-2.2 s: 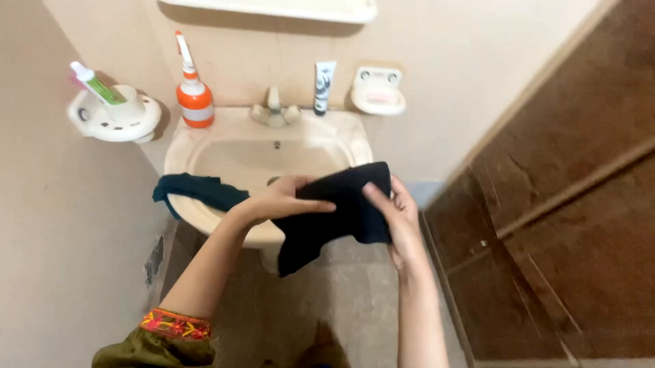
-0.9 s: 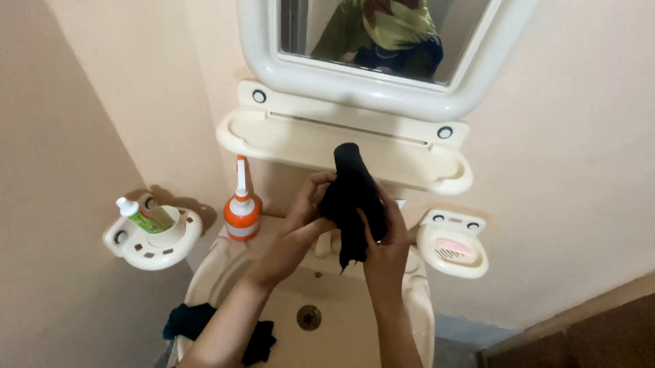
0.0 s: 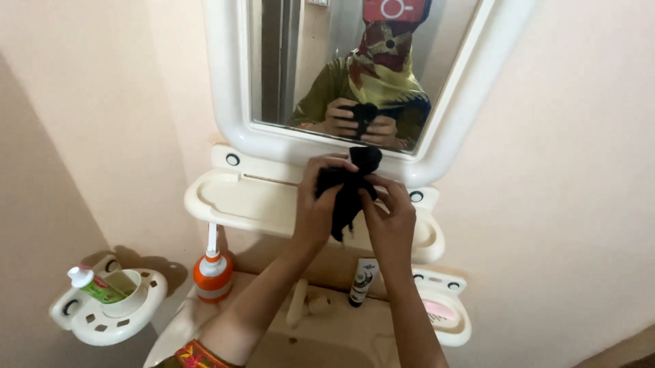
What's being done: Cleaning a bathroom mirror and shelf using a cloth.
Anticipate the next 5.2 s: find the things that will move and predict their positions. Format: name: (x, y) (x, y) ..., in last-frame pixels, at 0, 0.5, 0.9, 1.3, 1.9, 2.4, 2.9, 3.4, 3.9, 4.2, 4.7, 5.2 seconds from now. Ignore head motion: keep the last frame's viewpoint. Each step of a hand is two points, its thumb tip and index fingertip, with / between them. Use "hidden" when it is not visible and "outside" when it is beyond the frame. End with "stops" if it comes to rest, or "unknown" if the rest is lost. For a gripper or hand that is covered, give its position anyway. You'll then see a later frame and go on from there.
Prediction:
black cloth: (348, 188) (395, 162) (402, 165) (408, 164) (334, 151) (258, 138) (279, 141) (391, 143) (388, 146) (337, 145) (277, 123) (379, 131)
left hand: (340, 184)/(348, 168) (401, 179)/(412, 150) (418, 187)/(426, 159) (420, 187)/(426, 160) (336, 174)/(349, 145) (267, 161)/(265, 128) (288, 167)/(279, 131) (413, 160)/(414, 127) (390, 151)/(403, 133) (336, 136)/(341, 118) (274, 116)/(270, 98) (383, 147)/(394, 111)
right hand: (362, 191)/(366, 177) (439, 181)/(449, 168) (433, 172)/(449, 169) (440, 169)/(444, 151) (433, 167)/(442, 149) (432, 170)/(442, 151) (428, 166)/(434, 149) (441, 146)/(490, 118) (446, 148)/(494, 115) (444, 151)/(493, 116) stops

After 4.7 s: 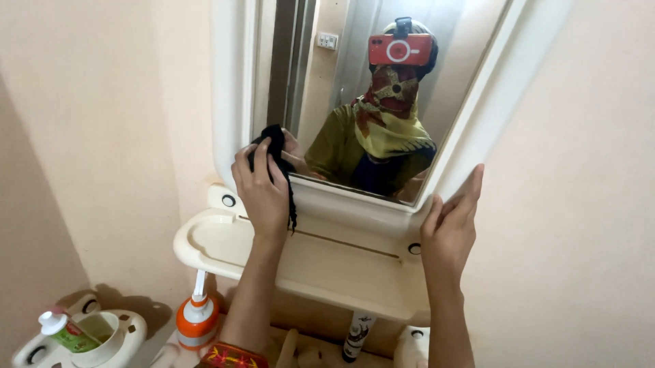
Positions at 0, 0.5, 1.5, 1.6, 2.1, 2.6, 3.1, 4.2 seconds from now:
black cloth: (272, 164) (375, 175) (270, 137) (274, 131) (393, 166) (362, 134) (285, 133) (402, 147)
left hand: (270, 157)/(267, 140) (378, 191)/(390, 157) (287, 141)/(267, 121) (292, 137)/(276, 115) (402, 174)/(413, 141) (363, 137)/(360, 116) (296, 140)/(285, 124) (404, 163)/(418, 144)
right hand: (437, 199)/(485, 168) (438, 196)/(484, 166) (434, 198)/(477, 167) (430, 196)/(474, 167) (433, 198)/(475, 167) (431, 199)/(476, 168) (431, 201)/(474, 169) (423, 198)/(467, 165)

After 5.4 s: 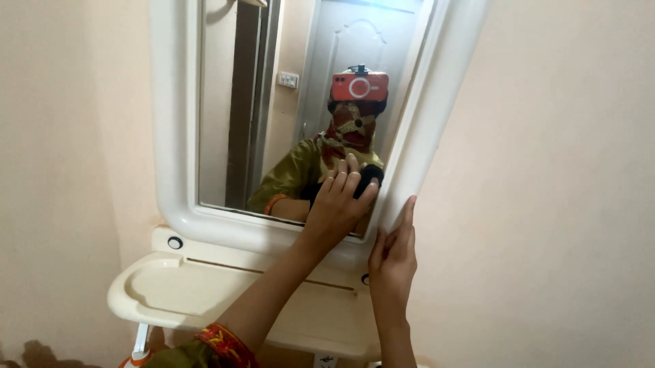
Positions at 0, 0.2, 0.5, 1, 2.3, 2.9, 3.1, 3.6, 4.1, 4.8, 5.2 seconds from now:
black cloth: (358, 184) (366, 162) (348, 126) (242, 147) (231, 150) (303, 134) (261, 110) (212, 153) (210, 232) (285, 264) (304, 250)
left hand: (365, 195)/(371, 181) (369, 170)/(380, 153) (344, 142)/(358, 117) (245, 151)/(240, 129) (243, 164)/(235, 141) (295, 147)/(316, 123) (257, 129)/(271, 91) (222, 177)/(202, 143) (227, 204)/(215, 192) (278, 221)/(301, 213) (295, 229)/(311, 214)
right hand: (382, 232)/(415, 198) (384, 232)/(417, 197) (380, 231)/(416, 200) (384, 232)/(419, 203) (343, 220)/(353, 184) (338, 214)/(385, 179) (336, 209)/(383, 179) (333, 215)/(381, 178) (338, 220)/(384, 180) (325, 228)/(313, 215) (328, 239)/(332, 228)

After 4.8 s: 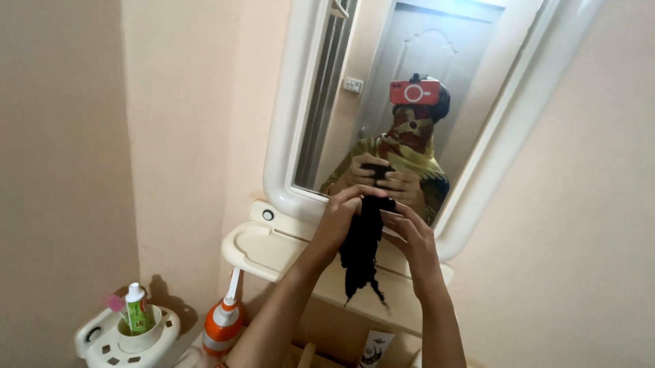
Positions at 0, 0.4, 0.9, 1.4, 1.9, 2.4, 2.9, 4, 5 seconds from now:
black cloth: (362, 240) (379, 231) (391, 263) (412, 247) (408, 231) (444, 143) outside (446, 134) (500, 53)
left hand: (360, 202)/(381, 198) (374, 211)/(390, 200) (396, 222)/(405, 210) (406, 251)/(409, 222) (413, 238)/(417, 208) (438, 156)/(461, 137) (489, 12)/outside (427, 159)/(451, 132) (482, 86)/(510, 38)
right hand: (401, 214)/(389, 202) (402, 224)/(404, 216) (431, 218)/(426, 213) (452, 235)/(445, 227) (459, 217)/(445, 207) (489, 157)/(487, 141) (491, 118)/(533, 75) (514, 132)/(542, 72) (524, 130)/(552, 70)

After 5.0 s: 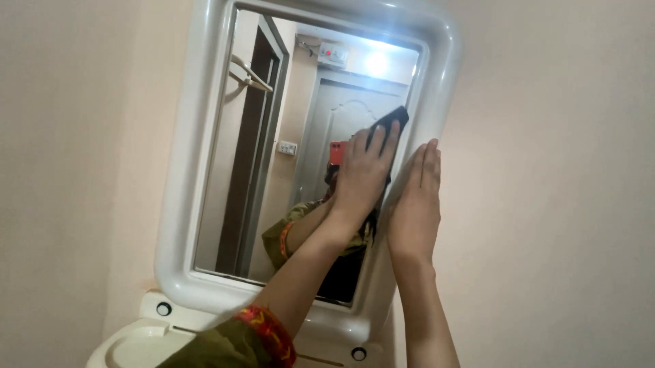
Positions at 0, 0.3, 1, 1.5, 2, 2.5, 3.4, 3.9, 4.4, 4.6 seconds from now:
black cloth: (387, 131) (367, 207) (368, 175) (348, 241) (372, 133) (403, 83) (332, 74) (271, 69) (360, 75) (320, 63)
left hand: (379, 157)/(391, 120) (359, 229)/(374, 200) (358, 189)/(373, 163) (341, 250)/(364, 234) (354, 145)/(375, 119) (415, 91)/(407, 61) (316, 91)/(329, 55) (275, 90)/(269, 50) (347, 87)/(363, 57) (310, 77)/(320, 41)
right hand: (416, 192)/(425, 143) (418, 194)/(428, 147) (422, 186)/(428, 146) (431, 188)/(435, 147) (425, 179)/(431, 138) (410, 181)/(431, 142) (419, 185)/(440, 146) (420, 186)/(440, 149) (414, 193)/(415, 155) (384, 181)/(390, 159)

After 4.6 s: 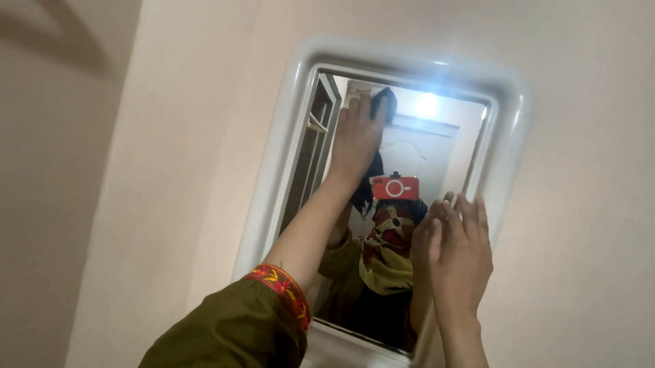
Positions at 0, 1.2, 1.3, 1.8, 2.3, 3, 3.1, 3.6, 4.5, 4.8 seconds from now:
black cloth: (380, 112) (361, 189) (347, 215) (359, 154) (344, 201) (355, 109) (355, 125) (332, 205) (404, 253) (368, 242)
left hand: (369, 124)/(381, 94) (383, 202)/(410, 187) (371, 230)/(400, 219) (362, 166)/(378, 144) (346, 209)/(360, 187) (351, 99)/(362, 84) (353, 114)/(363, 95) (328, 212)/(340, 188) (409, 268)/(429, 238) (352, 258)/(375, 230)
right hand: (441, 224)/(447, 202) (427, 237)/(440, 198) (427, 239)/(439, 201) (430, 238)/(441, 201) (435, 240)/(445, 204) (399, 244)/(414, 205) (400, 250)/(416, 206) (400, 254)/(414, 211) (440, 276)/(462, 244) (445, 280)/(457, 246)

